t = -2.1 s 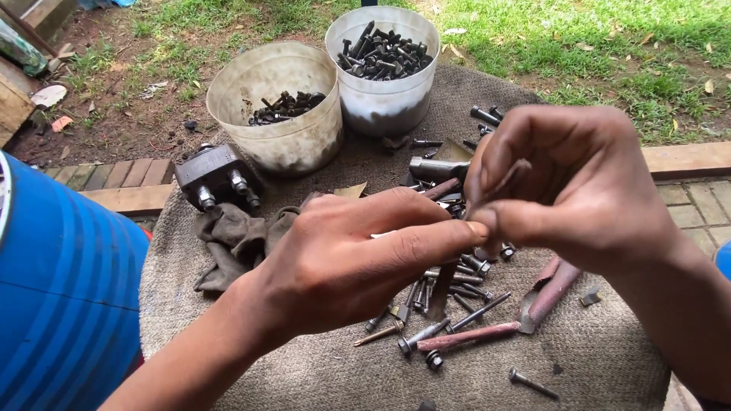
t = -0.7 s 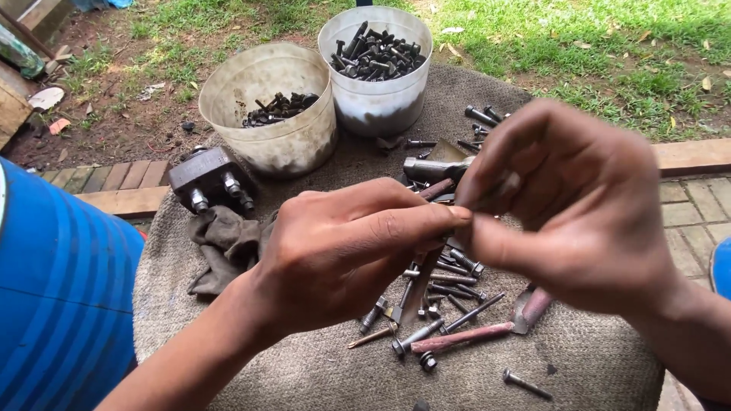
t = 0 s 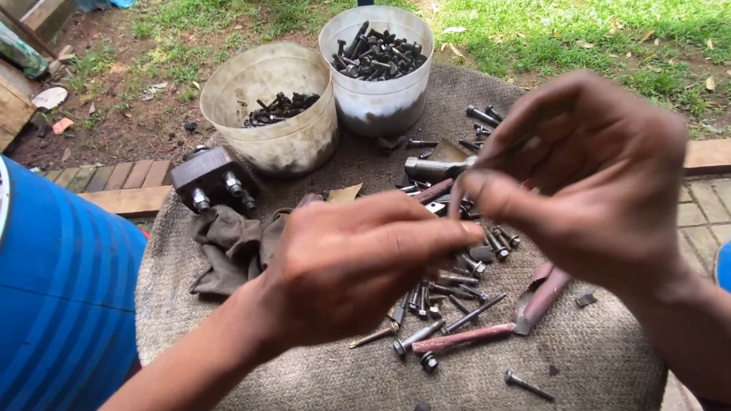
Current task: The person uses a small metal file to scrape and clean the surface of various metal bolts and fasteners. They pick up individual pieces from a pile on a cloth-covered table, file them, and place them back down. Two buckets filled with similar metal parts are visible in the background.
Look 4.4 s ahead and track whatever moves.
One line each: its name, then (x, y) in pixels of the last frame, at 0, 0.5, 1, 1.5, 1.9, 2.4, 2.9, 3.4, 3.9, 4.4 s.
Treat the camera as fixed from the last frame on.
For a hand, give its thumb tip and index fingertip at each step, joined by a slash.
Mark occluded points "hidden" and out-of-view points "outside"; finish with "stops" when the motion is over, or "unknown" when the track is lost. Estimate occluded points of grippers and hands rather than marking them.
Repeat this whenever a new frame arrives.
reddish-brown abrasive strip with frayed end: (471, 174) (480, 137) (435, 183) (440, 184) (438, 192) (439, 182) (440, 183) (442, 173) (441, 182) (445, 161)
small metal bolt: hidden (442, 245) (424, 204) (426, 198) (434, 209) (434, 204) (428, 196) (432, 197) (430, 191) (435, 202)
left hand: (449, 259)/(474, 235) (432, 247)/(456, 232) (410, 209)/(439, 178) (403, 203)/(438, 178) (421, 217)/(439, 191) (427, 215)/(437, 192) (420, 206)/(431, 188) (422, 205)/(434, 189) (419, 203)/(430, 185) (425, 207)/(435, 195)
right hand: (455, 176)/(495, 138) (486, 132)/(517, 120) (440, 223)/(435, 198) (438, 220)/(433, 195) (447, 212)/(443, 204) (441, 196)/(438, 194) (433, 205)/(428, 200) (436, 191)/(429, 188) (435, 205)/(429, 199) (444, 172)/(439, 174)

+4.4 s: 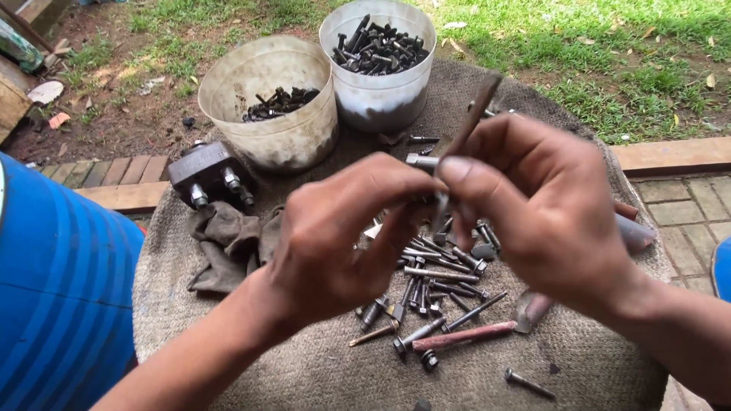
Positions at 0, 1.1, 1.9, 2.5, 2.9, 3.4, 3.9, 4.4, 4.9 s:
reddish-brown abrasive strip with frayed end: (448, 158) (452, 173) (442, 180) (464, 135) (466, 159) (458, 213) (465, 221) (457, 241) (455, 232)
small metal bolt: (437, 199) (442, 213) (428, 195) (442, 209) (418, 205) (426, 216) (435, 227) (443, 238) (448, 248)
left hand: (428, 204)/(438, 192) (425, 224)/(445, 198) (416, 199)/(430, 187) (431, 217)/(448, 198) (416, 215)/(436, 191) (420, 236)/(457, 218) (425, 248)/(463, 230) (425, 248)/(406, 189) (429, 253)/(395, 212)
right hand: (447, 169)/(442, 170) (445, 191)/(446, 182) (436, 202)/(433, 196) (461, 149)/(462, 147) (464, 183)/(466, 105) (442, 237)/(454, 213) (456, 249)/(474, 215) (440, 270)/(480, 257) (450, 245)/(482, 236)

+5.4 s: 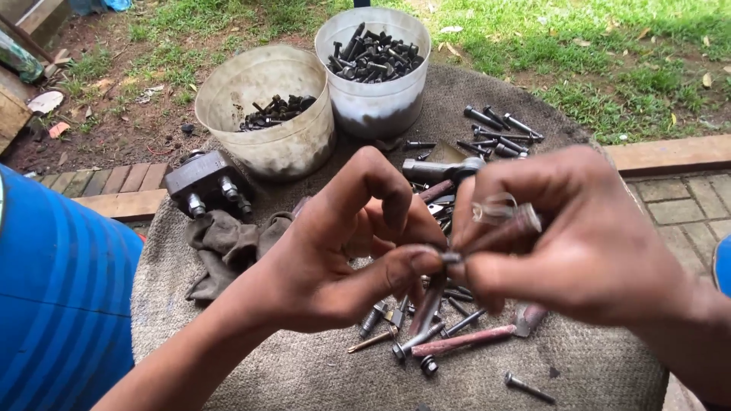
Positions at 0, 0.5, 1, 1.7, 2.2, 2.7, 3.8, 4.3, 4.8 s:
reddish-brown abrasive strip with frayed end: (459, 252) (462, 234) (535, 137) (461, 212) (452, 221) (454, 211) (450, 208) (454, 212) (446, 192)
small metal bolt: (449, 258) (449, 252) (425, 237) (428, 232) (434, 226) (441, 233) (430, 217) (441, 230) (434, 205)
left hand: (427, 262)/(401, 222) (429, 260)/(394, 220) (416, 250)/(421, 184) (416, 231)/(419, 216) (420, 232)/(433, 218) (424, 238)/(428, 220) (409, 221)/(357, 193) (418, 234)/(364, 211) (414, 213)/(364, 199)
right hand: (451, 269)/(471, 267) (453, 245)/(471, 248) (503, 152)/(537, 131) (457, 251)/(448, 170) (454, 242)/(445, 219) (448, 214)/(464, 209) (447, 215)/(445, 213) (449, 219)/(445, 213) (449, 202)/(439, 187)

